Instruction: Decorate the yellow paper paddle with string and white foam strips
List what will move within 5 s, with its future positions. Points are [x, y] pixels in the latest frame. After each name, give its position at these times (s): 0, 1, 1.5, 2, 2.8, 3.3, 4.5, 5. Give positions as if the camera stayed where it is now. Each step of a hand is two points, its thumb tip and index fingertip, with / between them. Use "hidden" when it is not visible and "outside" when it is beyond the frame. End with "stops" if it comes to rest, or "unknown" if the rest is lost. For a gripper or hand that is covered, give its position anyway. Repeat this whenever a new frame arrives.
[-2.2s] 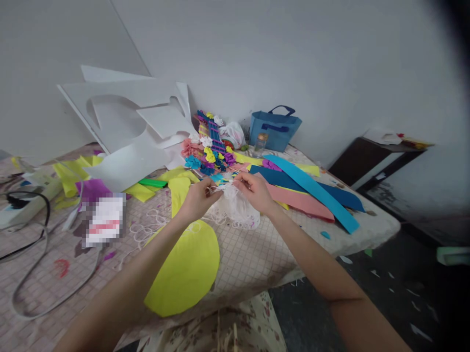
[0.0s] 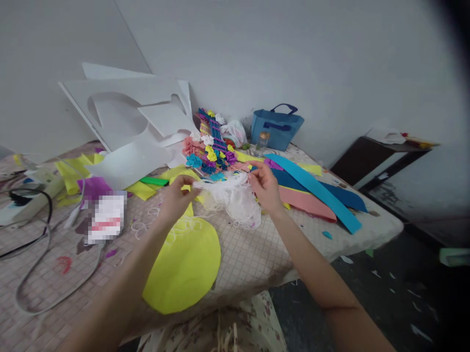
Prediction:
white yarn bundle: [235, 198] [237, 200] [239, 192] [251, 203] [256, 203] [259, 202] [269, 192] [260, 197]
length of white string: [158, 219] [158, 218] [177, 224] [181, 226] [178, 202] [186, 214] [185, 188] [152, 228]
left hand: [202, 197]/[199, 186] [213, 181]/[205, 184] [193, 178]/[188, 182] [196, 185]/[197, 172] [151, 161]/[135, 139] [185, 207]/[176, 210] [162, 190]/[155, 184] [108, 180]/[100, 183]
right hand: [249, 176]/[248, 171] [233, 184]/[235, 189] [262, 169]/[260, 176] [260, 177]/[258, 177] [259, 185]/[256, 190] [263, 183]/[259, 187] [294, 146]/[290, 151] [268, 175]/[266, 179]

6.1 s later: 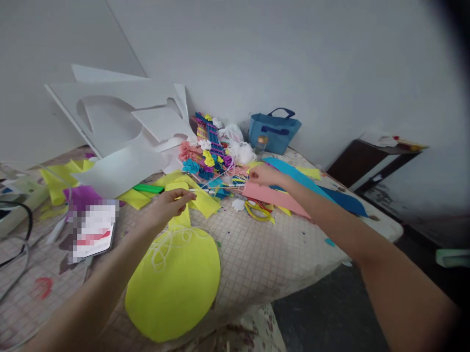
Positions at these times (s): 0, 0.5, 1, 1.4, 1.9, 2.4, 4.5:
length of white string: [170, 244] [168, 245] [168, 244] [170, 246] [171, 246] [170, 247] [226, 169]
yellow-handled scissors: [257, 209] [258, 209] [260, 202] [259, 185] [250, 184] [251, 185] [254, 203]
left hand: [195, 195]/[193, 201] [191, 197]/[191, 204] [189, 192]/[189, 199] [193, 188]/[192, 192] [200, 192]/[199, 199] [189, 197]/[190, 204] [145, 189]/[141, 196]
right hand: [252, 182]/[253, 181] [258, 215]/[264, 208] [261, 209]/[259, 200] [255, 188]/[266, 175] [248, 184]/[258, 173] [249, 184]/[258, 179] [331, 153]/[335, 160]

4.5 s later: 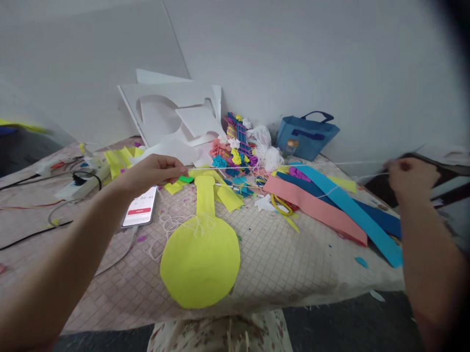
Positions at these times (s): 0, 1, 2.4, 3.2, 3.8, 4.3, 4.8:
length of white string: [257, 167] [261, 179] [270, 169] [301, 192] [307, 195] [308, 196] [312, 196]
left hand: [189, 175]/[184, 180] [212, 182]/[205, 188] [200, 186]/[195, 192] [215, 191]/[209, 198] [232, 196]/[229, 202] [235, 194]/[235, 191] [238, 199]/[236, 204]
right hand: [377, 163]/[382, 172] [310, 168]/[310, 167] unknown

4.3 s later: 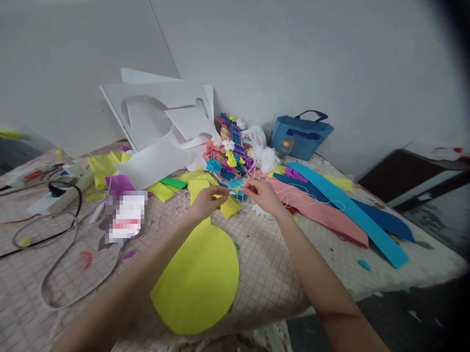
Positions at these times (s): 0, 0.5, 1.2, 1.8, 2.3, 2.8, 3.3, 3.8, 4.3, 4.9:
length of white string: [308, 199] [313, 200] [306, 201] [305, 202] [304, 201] [303, 201] [296, 197] [297, 198] stops
smartphone: [128, 216] [128, 216] [128, 216] [128, 216] [128, 216] [128, 216] [128, 216] [129, 210] [123, 212] [113, 222]
white foam offcut: [153, 162] [153, 162] [153, 162] [153, 162] [153, 162] [159, 177] stops
left hand: [231, 199]/[231, 196] [235, 205]/[232, 210] [227, 207]/[224, 216] [207, 205]/[206, 211] [183, 191]/[187, 185] [184, 203]/[185, 200] [163, 213]/[156, 207] [147, 214]/[123, 199] [136, 212]/[112, 200] [145, 211]/[127, 196]
right hand: [242, 190]/[246, 195] [262, 184]/[264, 189] [231, 203]/[231, 204] [229, 205]/[232, 209] [226, 208]/[229, 212] [223, 210]/[226, 215] [217, 222]/[220, 227] [216, 225]/[219, 230] [214, 226]/[217, 231] [215, 220]/[218, 225]

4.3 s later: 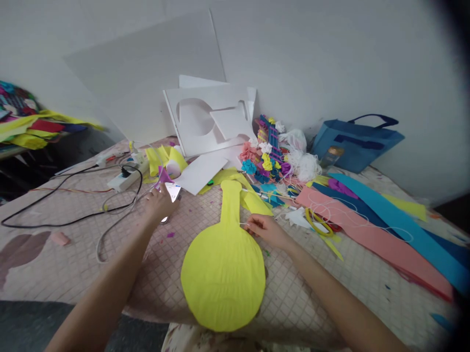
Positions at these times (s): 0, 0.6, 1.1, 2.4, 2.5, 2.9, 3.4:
length of white string: [349, 214] [349, 216] [342, 215] [311, 198] [314, 200] [340, 211] [358, 214]
white hot glue gun: hidden hidden hidden hidden hidden [150, 171] [222, 188]
left hand: [177, 199]/[161, 186] [185, 200]/[173, 184] [227, 215]/[228, 211] unknown
right hand: [246, 225]/[248, 231] [247, 219]/[249, 226] [248, 220]/[252, 227] [245, 219]/[248, 228] [244, 219]/[247, 228] [244, 219]/[244, 222] [221, 215]/[224, 199]

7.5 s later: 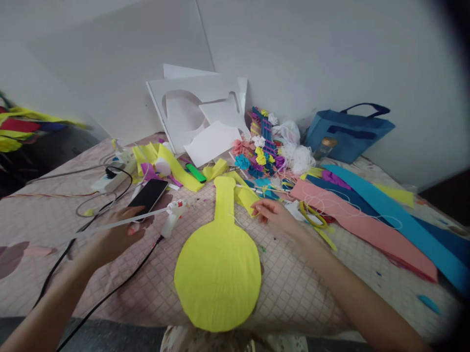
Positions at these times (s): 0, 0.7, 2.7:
length of white string: [345, 209] [347, 208] [335, 205]
white hot glue gun: [172, 214] hidden [157, 207]
right hand: [255, 208]/[252, 209] [245, 225]/[244, 225] [236, 207]/[232, 204]

